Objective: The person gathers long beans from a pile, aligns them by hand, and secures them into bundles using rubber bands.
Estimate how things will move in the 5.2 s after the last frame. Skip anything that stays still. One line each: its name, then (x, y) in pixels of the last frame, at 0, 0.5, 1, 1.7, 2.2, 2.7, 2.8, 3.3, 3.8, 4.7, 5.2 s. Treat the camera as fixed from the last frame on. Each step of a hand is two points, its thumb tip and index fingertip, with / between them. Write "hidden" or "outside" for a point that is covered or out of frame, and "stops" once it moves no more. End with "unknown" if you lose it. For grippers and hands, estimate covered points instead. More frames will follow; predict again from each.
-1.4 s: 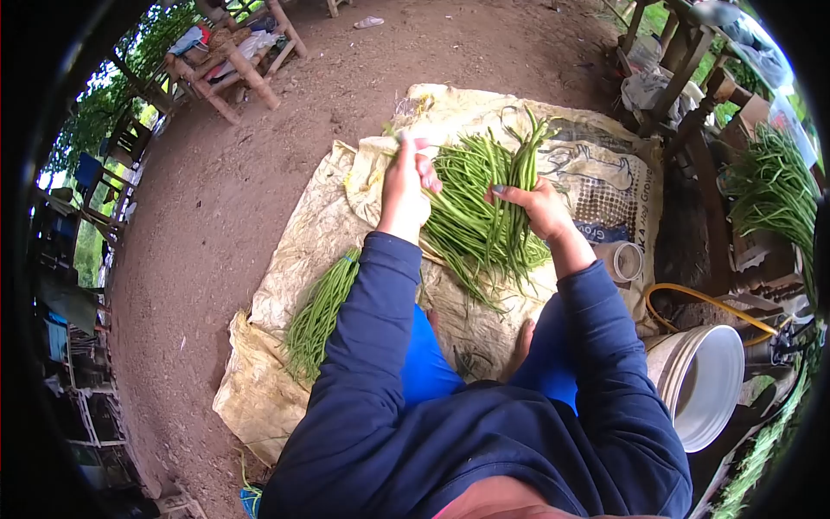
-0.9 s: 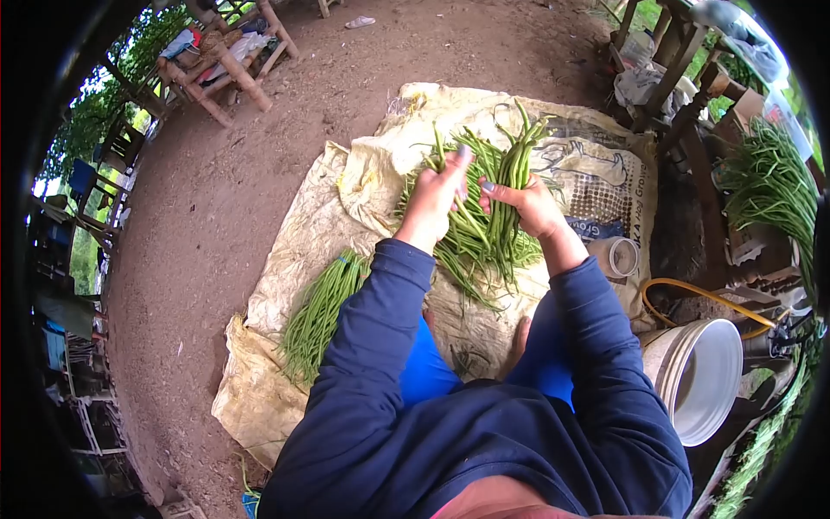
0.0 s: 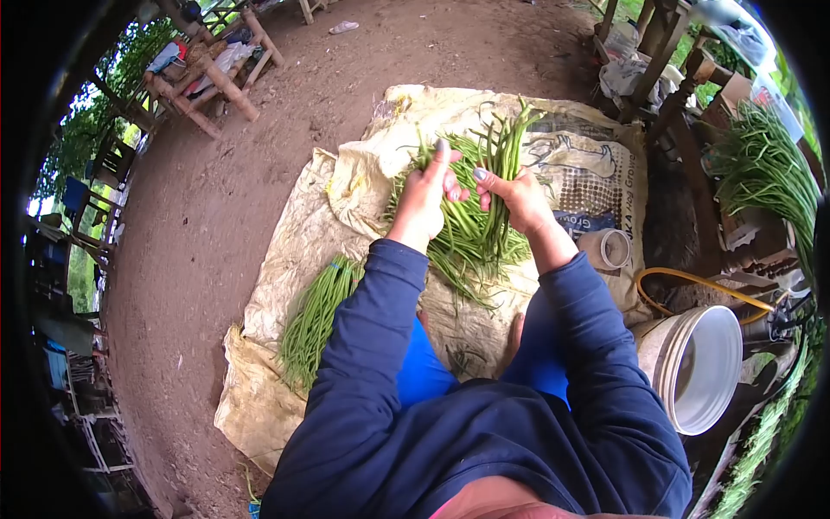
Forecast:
bundle of long green beans: (441, 197) (442, 195) (447, 202) (447, 201) (448, 199) (450, 200) (443, 192) (444, 211) (449, 200) (451, 210) (433, 216)
left hand: (446, 150)/(458, 160) (443, 142)/(455, 144) (456, 147)/(464, 148) (466, 155)/(468, 158) (444, 146)/(459, 159) (442, 145)/(457, 145) (434, 142)/(454, 138) (469, 171)/(477, 153) (449, 142)/(460, 161) (465, 160)/(472, 161) (418, 148)/(436, 151)
right hand: (478, 174)/(479, 174) (485, 169)/(484, 170) (489, 162)/(481, 170) (486, 161)/(479, 174) (487, 160)/(481, 174) (504, 152)/(493, 161) (500, 155)/(488, 166) (482, 176)/(474, 191) (491, 162)/(479, 157) (483, 166)/(473, 185) (452, 184)/(459, 190)

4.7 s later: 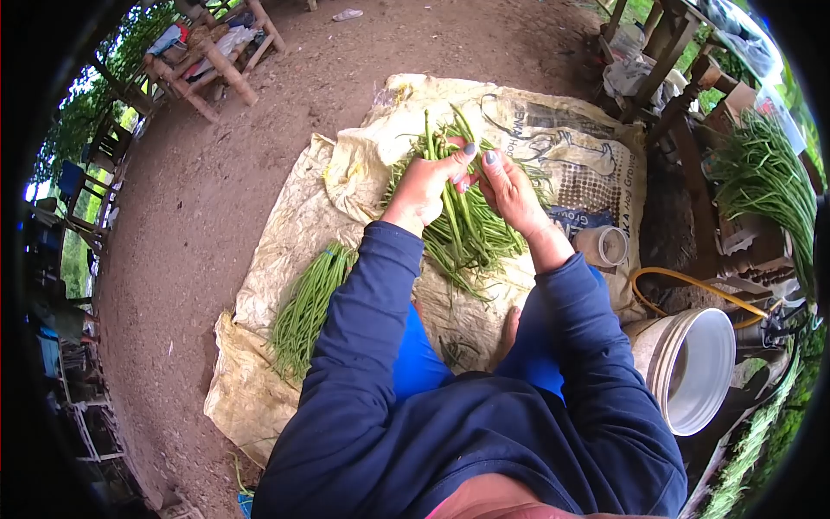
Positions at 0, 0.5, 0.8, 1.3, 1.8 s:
bundle of long green beans: (454, 197) (435, 203) (373, 210) (271, 210) (324, 204)
single thin long bean: hidden hidden hidden (393, 274) (417, 173)
left hand: (471, 147)/(477, 148) (423, 132)/(440, 137) (347, 136)/(362, 148) (232, 179)/(240, 185) (317, 166)/(325, 171)
right hand: (488, 154)/(477, 173) (456, 171)/(462, 177) (428, 178)/(428, 180) (400, 256)/(407, 251) (424, 190)/(416, 189)

